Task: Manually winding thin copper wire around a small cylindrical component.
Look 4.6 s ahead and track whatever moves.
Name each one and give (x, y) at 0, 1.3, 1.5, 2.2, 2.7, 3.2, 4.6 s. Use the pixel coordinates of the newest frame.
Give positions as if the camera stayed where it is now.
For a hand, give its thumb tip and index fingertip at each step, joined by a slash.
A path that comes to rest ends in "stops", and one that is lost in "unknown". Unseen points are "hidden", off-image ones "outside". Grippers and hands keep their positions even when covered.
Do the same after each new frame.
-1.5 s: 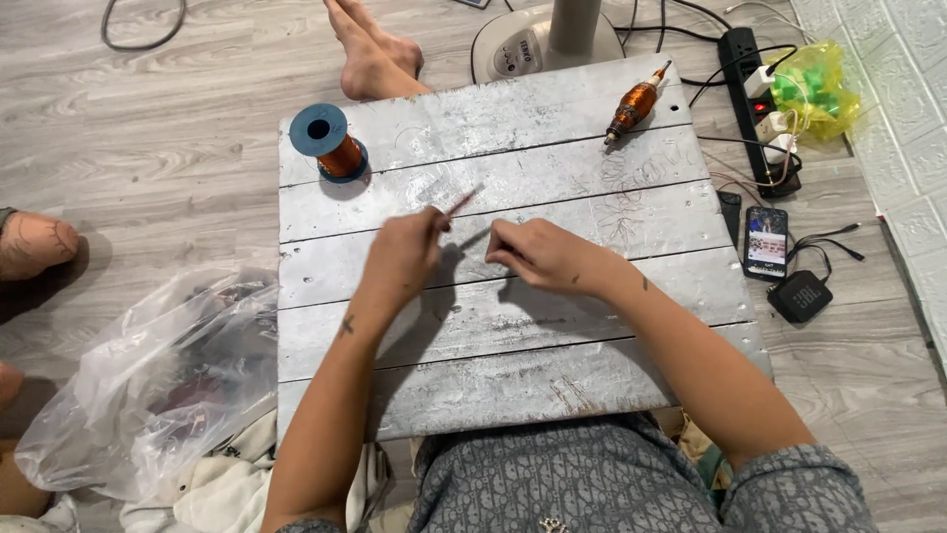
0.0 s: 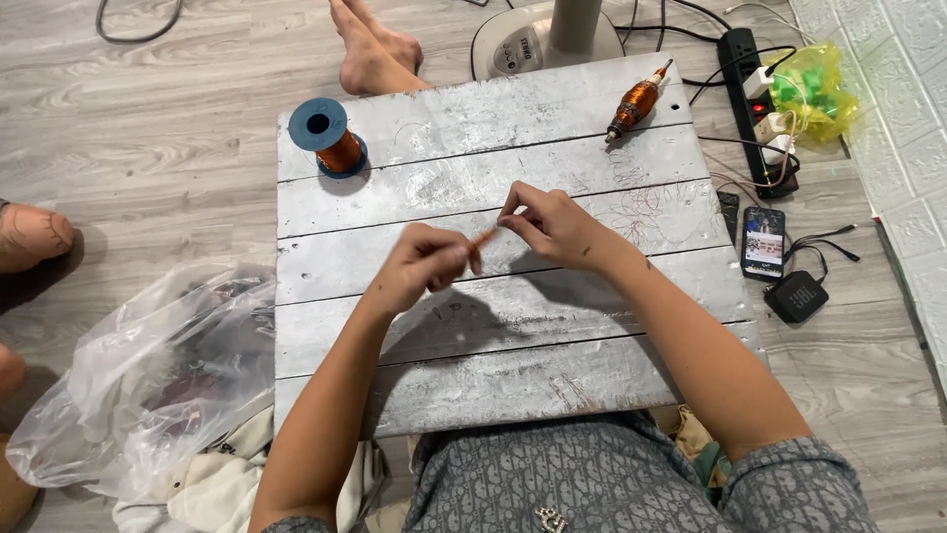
thin rod wound with copper wire: (479, 241) (454, 202) (439, 180) (455, 196) (486, 253) (510, 295) (513, 276)
left hand: (467, 249)/(473, 272) (441, 222)/(445, 232) (429, 201)/(440, 219) (443, 213)/(447, 233) (478, 257)/(480, 274) (491, 300)/(487, 314) (491, 282)/(491, 293)
right hand: (506, 215)/(507, 219) (490, 241)/(500, 244) (491, 240)/(498, 238) (489, 246)/(486, 243) (488, 247)/(487, 244) (496, 238)/(499, 239) (491, 234)/(487, 234)

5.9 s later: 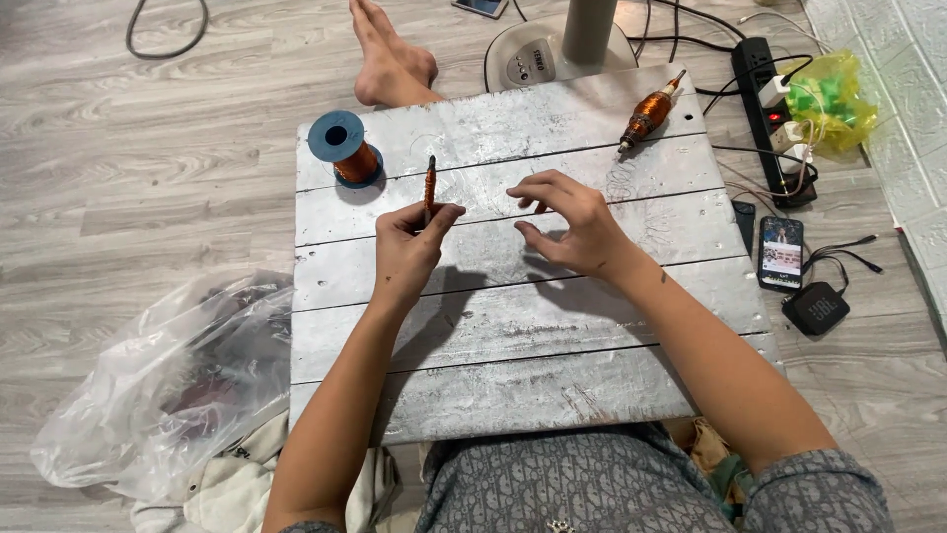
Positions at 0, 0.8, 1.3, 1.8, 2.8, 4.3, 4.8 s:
thin rod wound with copper wire: (431, 188) (414, 183) (451, 204) (475, 213) (470, 209) (443, 193) (448, 196)
loose thin copper wire: (624, 192) (623, 204) (622, 207) (617, 200) (563, 197) (585, 196) (571, 214)
left hand: (457, 205)/(462, 216) (444, 199)/(447, 214) (474, 222)/(477, 237) (494, 236)/(502, 243) (487, 228)/(491, 245) (461, 212)/(468, 225) (466, 216)/(474, 229)
right hand: (514, 220)/(509, 192) (509, 223)/(502, 216) (498, 231)/(481, 204) (502, 231)/(498, 225) (548, 185)/(547, 176) (563, 199)/(560, 186) (544, 209)/(538, 207)

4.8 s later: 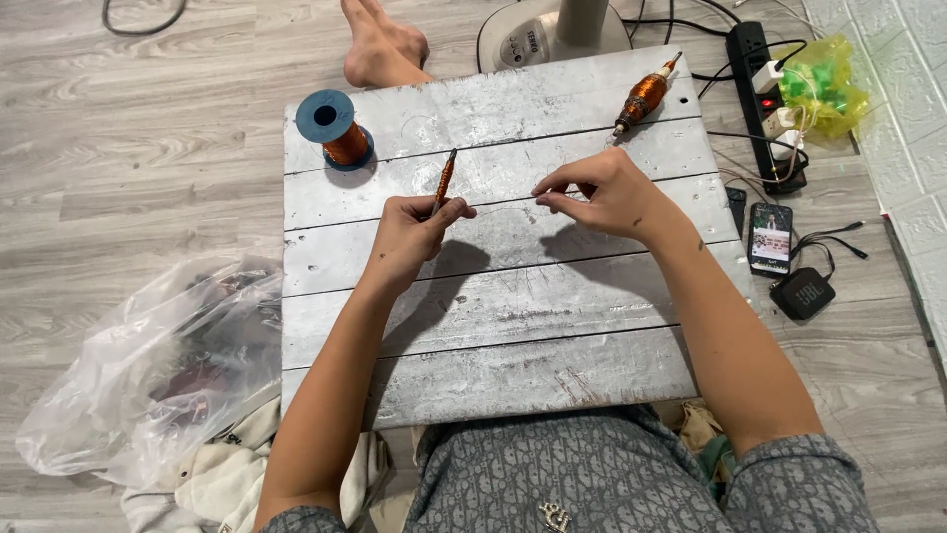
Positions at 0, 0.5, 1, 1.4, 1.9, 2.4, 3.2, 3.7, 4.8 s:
thin rod wound with copper wire: (444, 181) (432, 170) (423, 165) (445, 182) (443, 177) (436, 174) (438, 174) (425, 167) (342, 147)
loose thin copper wire: (570, 200) (557, 195) (545, 213) (540, 210) (549, 199) (565, 185) (562, 179) (552, 194) (546, 135)
left hand: (462, 201)/(470, 215) (451, 189)/(462, 202) (446, 184)/(454, 196) (464, 194)/(469, 214) (460, 195)/(469, 205) (457, 192)/(464, 204) (459, 193)/(467, 203) (446, 185)/(456, 198) (364, 155)/(389, 163)
right hand: (542, 195)/(536, 192) (543, 193)/(536, 228) (553, 221)/(557, 227) (538, 200)/(541, 206) (540, 202)/(524, 164) (571, 142)/(575, 128) (620, 113)/(622, 147) (574, 222)/(574, 249) (653, 190)/(635, 199)

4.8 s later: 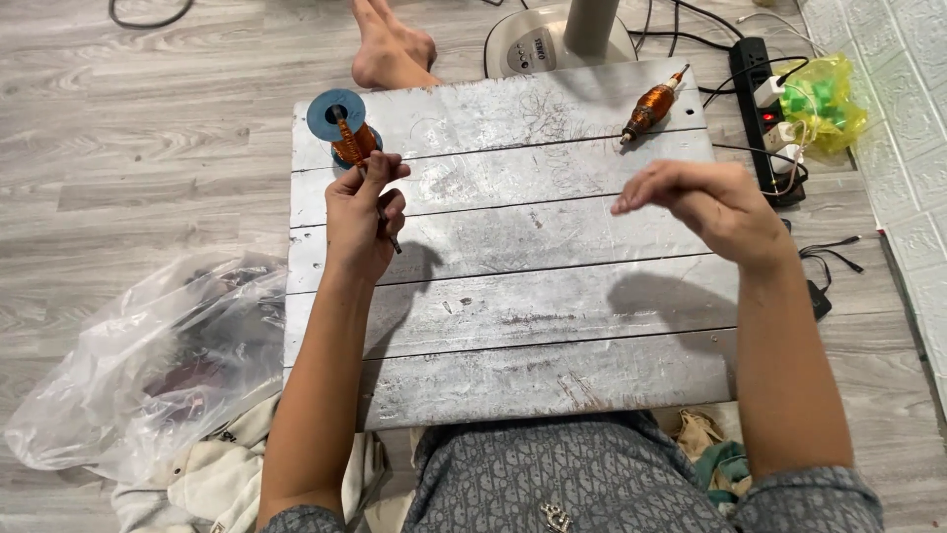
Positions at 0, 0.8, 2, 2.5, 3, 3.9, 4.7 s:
thin rod wound with copper wire: (351, 144) (383, 143) (505, 213) (520, 247) (510, 222) (534, 260) (537, 284)
loose thin copper wire: (555, 141) (612, 202) (591, 177) (602, 182) (583, 186) (587, 180) (586, 178)
left hand: (373, 152)/(397, 162) (378, 156)/(392, 181) (495, 223)/(488, 229) (500, 253)/(503, 253) (491, 236)/(491, 235) (512, 264)/(514, 257) (512, 285)/(509, 294)
right hand: (659, 198)/(641, 207) (740, 223)/(727, 210) (512, 232)/(508, 235) (516, 238)/(511, 236) (507, 257)/(512, 257) (527, 233)/(524, 232) (522, 240)/(519, 239)

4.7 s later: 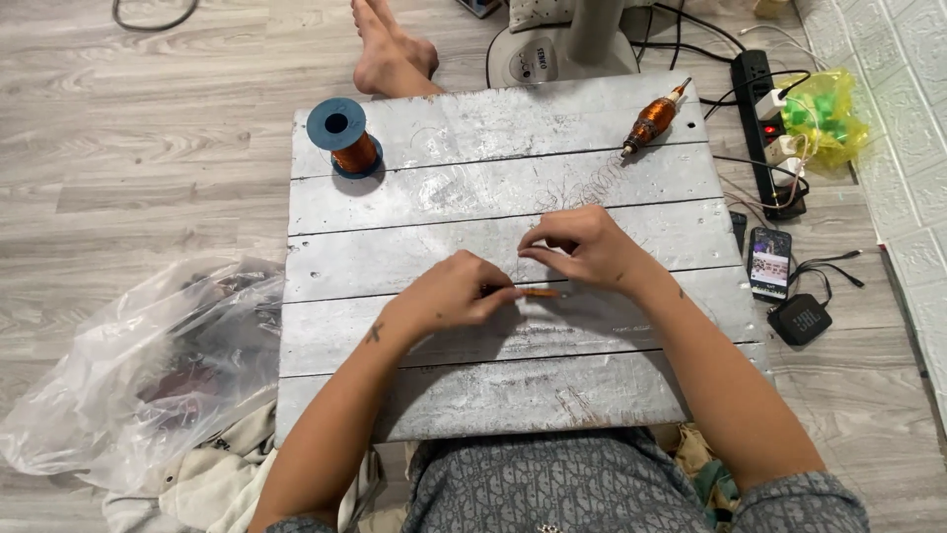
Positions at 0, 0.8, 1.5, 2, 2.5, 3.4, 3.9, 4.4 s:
thin rod wound with copper wire: (537, 293) (516, 283) (493, 242) (515, 297) (495, 231) (489, 209) (530, 303) (502, 219)
left hand: (511, 294)/(508, 302) (505, 279)/(501, 291) (474, 255)/(476, 276) (489, 297)/(494, 312) (475, 250)/(479, 252) (472, 231)/(477, 245) (503, 306)/(508, 313) (482, 237)/(487, 243)
right hand: (523, 249)/(520, 248) (519, 266)/(516, 261) (510, 267)/(505, 266) (515, 255)/(515, 249) (513, 286)/(522, 291) (518, 267)/(506, 262) (520, 245)/(520, 246) (518, 273)/(516, 266)

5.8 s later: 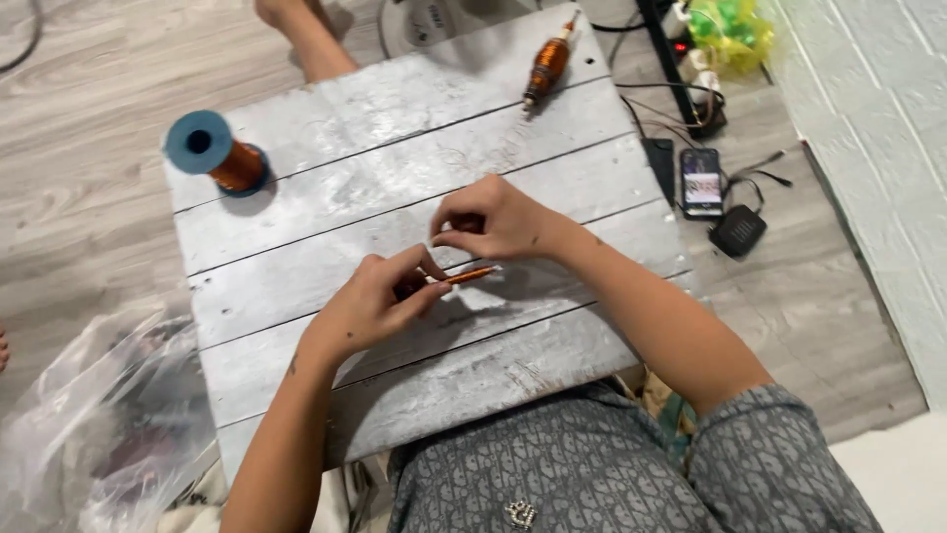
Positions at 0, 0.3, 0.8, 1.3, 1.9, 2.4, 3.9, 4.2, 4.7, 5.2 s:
thin rod wound with copper wire: (465, 277) (457, 264) (411, 221) (409, 227) (402, 218) (452, 262) (444, 245) (420, 212) (445, 288) (401, 200)
loose thin copper wire: (500, 152) (485, 145) (483, 146) (486, 144) (480, 146) (491, 152) (491, 163) stops
left hand: (444, 286)/(438, 283) (441, 276)/(437, 274) (395, 244)/(395, 234) (398, 249)/(396, 244) (386, 237)/(389, 241) (424, 272)/(428, 274) (416, 257)/(420, 253) (400, 229)/(409, 242) (427, 288)/(436, 308) (386, 225)/(402, 249)
right hand: (435, 239)/(440, 238) (436, 228)/(436, 229) (428, 254)/(418, 251) (430, 249)/(431, 252) (429, 252)/(423, 249) (432, 235)/(434, 233) (442, 250)/(444, 252) (442, 240)/(420, 227) (436, 239)/(428, 239) (432, 246)/(428, 243)

